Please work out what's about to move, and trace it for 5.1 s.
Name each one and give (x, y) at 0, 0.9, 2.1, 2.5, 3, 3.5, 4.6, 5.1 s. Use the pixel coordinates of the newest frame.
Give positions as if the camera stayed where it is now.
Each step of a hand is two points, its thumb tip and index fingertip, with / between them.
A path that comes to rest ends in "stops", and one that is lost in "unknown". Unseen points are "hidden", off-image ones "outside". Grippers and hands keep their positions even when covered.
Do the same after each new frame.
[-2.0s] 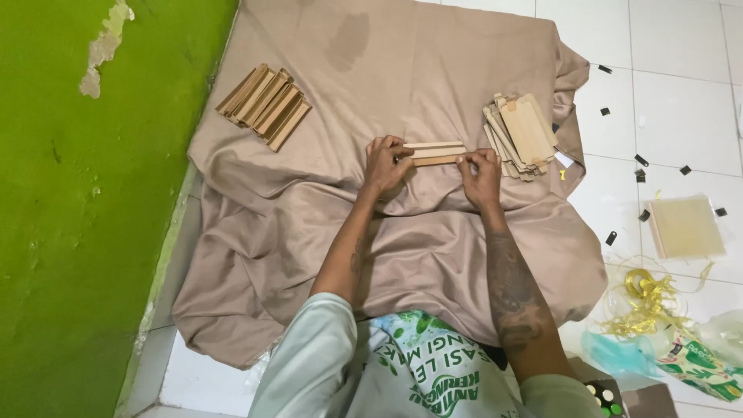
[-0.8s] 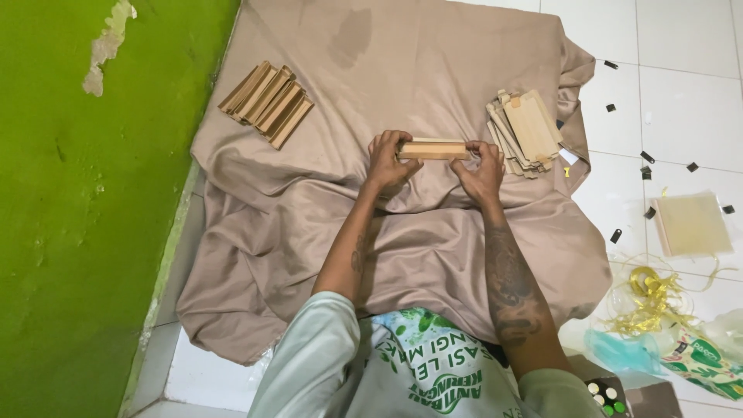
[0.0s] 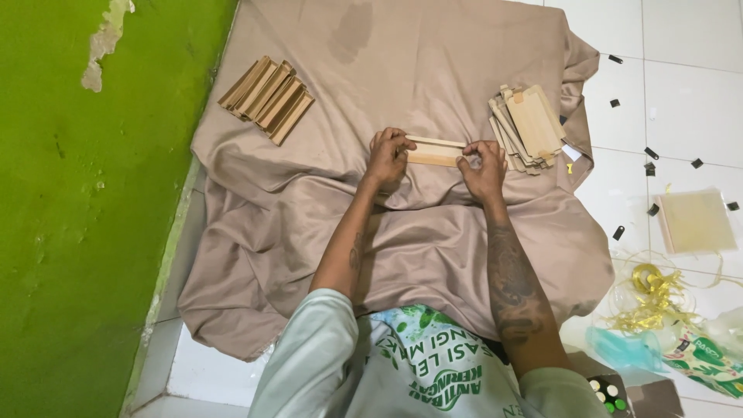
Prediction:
brown cardboard box blank: (435, 152) (436, 152) (435, 168) (437, 167) (436, 175) (441, 155) (446, 154) (445, 146)
left hand: (406, 154)/(413, 149) (429, 176)/(432, 162) (414, 160)/(415, 157) (413, 160)/(416, 158) (414, 167)/(416, 167) (418, 163)/(422, 157) (430, 162)/(428, 157) (436, 153)/(434, 143)
right hand: (458, 161)/(466, 154) (453, 178)/(442, 162) (455, 166)/(458, 164) (457, 166)/(457, 160) (457, 177)/(454, 172) (452, 168)/(454, 160) (456, 172)/(450, 164) (458, 159)/(450, 152)

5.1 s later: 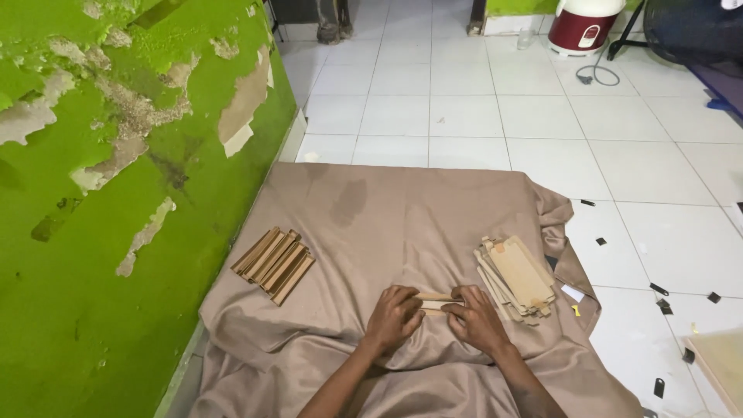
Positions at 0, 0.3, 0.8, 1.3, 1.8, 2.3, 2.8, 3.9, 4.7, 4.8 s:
left hand: (423, 312)/(422, 302) (426, 310)/(423, 296) (431, 312)/(426, 298) (431, 311)/(429, 298) (427, 305)/(425, 302) (422, 304)/(423, 301) (440, 302)/(435, 292) (436, 294)/(436, 289) (442, 301)/(435, 290) (440, 299)/(434, 291)
right hand: (449, 314)/(441, 308) (444, 320)/(434, 307) (441, 317)/(428, 305) (448, 319)/(431, 307) (443, 311)/(439, 303) (446, 308)/(442, 302) (462, 300)/(457, 294) (469, 300)/(462, 294) (462, 305)/(459, 303) (467, 303)/(466, 303)

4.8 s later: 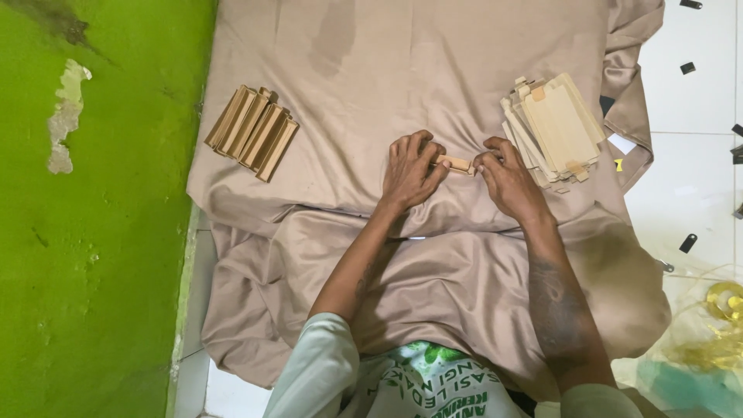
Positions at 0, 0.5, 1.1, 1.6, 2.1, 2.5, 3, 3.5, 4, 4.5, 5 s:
brown cardboard box blank: (441, 160) (442, 160) (434, 156) (432, 158) (432, 159) (453, 144) (456, 155) (438, 160) (431, 161) stops
left hand: (447, 165)/(440, 155) (451, 170)/(446, 155) (450, 170)/(451, 162) (449, 172)/(447, 165) (449, 171)/(444, 167) (448, 164)/(443, 161) (449, 175)/(450, 154) (442, 171)/(447, 147) (452, 169)/(453, 159) (456, 174)/(455, 162) (458, 177)/(457, 166)
right hand: (480, 167)/(479, 167) (475, 174)/(474, 168) (468, 170)/(469, 163) (463, 171)/(462, 162) (459, 177)/(460, 170) (445, 185)/(452, 181) (468, 175)/(463, 168) (471, 172)/(471, 159) (475, 168)/(475, 160) (470, 173)/(466, 166) (472, 170)/(472, 151)

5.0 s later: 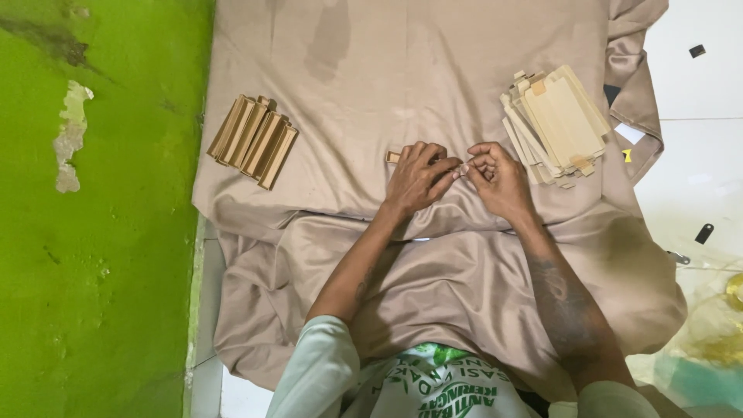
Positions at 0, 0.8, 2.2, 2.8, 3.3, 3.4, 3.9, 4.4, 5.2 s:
brown cardboard box blank: (428, 163) (429, 162) (437, 168) (408, 162) (275, 147) (279, 147) (278, 158) stops
brown cardboard box blank: (567, 117) (567, 117) (567, 117) (567, 117) (567, 117) (567, 117) (567, 117) (561, 111) (494, 132)
left hand: (458, 176)/(457, 165) (453, 182)/(452, 166) (408, 171)/(406, 163) (385, 170)/(388, 161) (269, 167)/(254, 149) (296, 161)/(282, 146) (415, 150)/(407, 137) (414, 148)/(406, 138) (429, 166)/(420, 135)
right hand: (472, 168)/(471, 149) (464, 179)/(451, 151) (466, 176)/(461, 165) (460, 180)/(459, 151) (465, 178)/(465, 156) (476, 161)/(479, 146) (538, 149)/(560, 129) (541, 149)/(547, 139) (511, 156)/(505, 151)

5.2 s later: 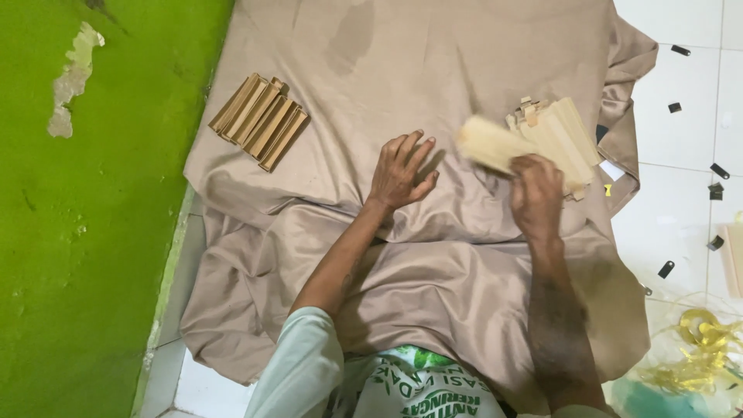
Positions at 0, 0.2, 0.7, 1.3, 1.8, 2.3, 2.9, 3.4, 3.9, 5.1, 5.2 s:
brown cardboard box blank: (502, 150) (449, 165) (455, 158) (453, 161) (453, 160) (451, 165) (453, 165) (453, 168) (454, 167) (452, 171) (452, 173)
left hand: (437, 172)/(435, 141) (437, 187)/(444, 167) (429, 177)/(422, 165) (411, 175)/(415, 169) (418, 170)/(416, 167) (422, 170)/(410, 175) (431, 169)/(412, 171) (438, 180)/(418, 155) (445, 180)/(421, 153) (428, 181)/(414, 181) (428, 186)/(419, 178)
right hand: (516, 174)/(511, 168) (467, 182)/(462, 185) (482, 180)/(488, 167) (481, 186)/(479, 178) (479, 181)/(481, 180) (473, 181)/(479, 180) (469, 178)/(490, 165) (480, 181)/(496, 160) (468, 178)/(496, 158) (475, 186)/(485, 187) (474, 190)/(485, 181)

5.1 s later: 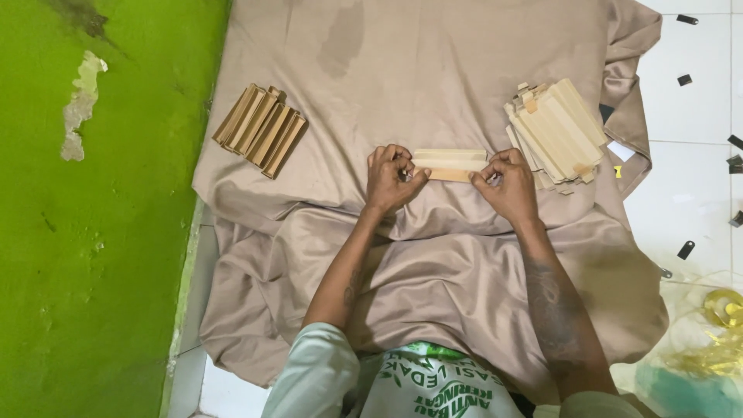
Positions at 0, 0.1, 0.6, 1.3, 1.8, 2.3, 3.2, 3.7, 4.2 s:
brown cardboard box blank: (449, 164) (450, 166) (451, 167) (447, 169) (444, 171) (444, 171) (438, 181) (452, 164) (448, 163)
left hand: (426, 175)/(412, 176) (426, 180)/(416, 173) (430, 181)/(423, 162) (423, 195)/(430, 186) (425, 192)/(425, 184) (424, 190)/(415, 181) (422, 190)/(428, 173) (417, 181)/(419, 153) (416, 184)/(414, 179)
right hand: (474, 177)/(484, 177) (474, 181)/(484, 171) (471, 180)/(482, 165) (474, 197)/(463, 185) (467, 201)/(461, 193) (471, 195)/(473, 180) (467, 189)/(455, 169) (470, 177)/(465, 174) (477, 176)/(474, 169)

